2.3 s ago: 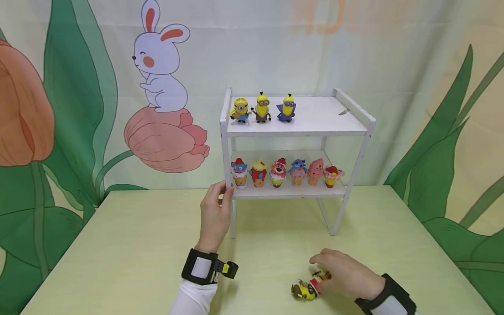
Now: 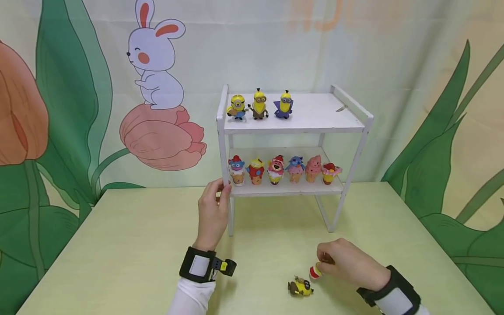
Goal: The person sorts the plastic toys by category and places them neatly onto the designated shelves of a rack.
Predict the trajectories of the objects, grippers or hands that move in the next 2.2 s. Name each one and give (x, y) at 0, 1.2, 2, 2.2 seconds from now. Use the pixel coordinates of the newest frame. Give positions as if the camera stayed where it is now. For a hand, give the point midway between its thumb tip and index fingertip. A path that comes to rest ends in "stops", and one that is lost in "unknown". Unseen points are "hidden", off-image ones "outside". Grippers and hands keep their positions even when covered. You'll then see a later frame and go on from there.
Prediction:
king minion figure with crown and red cape: (317, 270) (335, 241) (333, 139) (327, 114)
right hand: (305, 253) (322, 227) (318, 134) (314, 116)

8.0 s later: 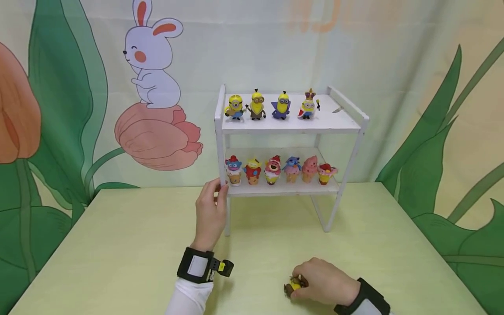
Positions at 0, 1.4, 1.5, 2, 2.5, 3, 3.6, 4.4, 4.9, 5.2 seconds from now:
yellow minion figure in brown outfit: (295, 284) (305, 267) (305, 266) (306, 264) (309, 259) (316, 252) (328, 238) (346, 225) (349, 211) (352, 197)
right hand: (284, 277) (289, 258) (289, 257) (291, 254) (292, 248) (298, 242) (310, 229) (325, 217) (328, 206) (331, 195)

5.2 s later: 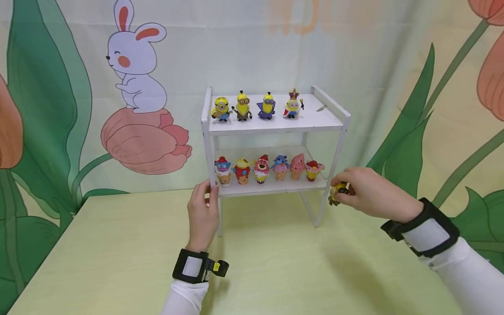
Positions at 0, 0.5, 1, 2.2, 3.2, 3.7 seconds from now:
yellow minion figure in brown outfit: (338, 192) (340, 163) (329, 130) (318, 103) (315, 107) (313, 107)
right hand: (318, 191) (319, 166) (310, 136) (304, 109) (303, 111) (299, 107)

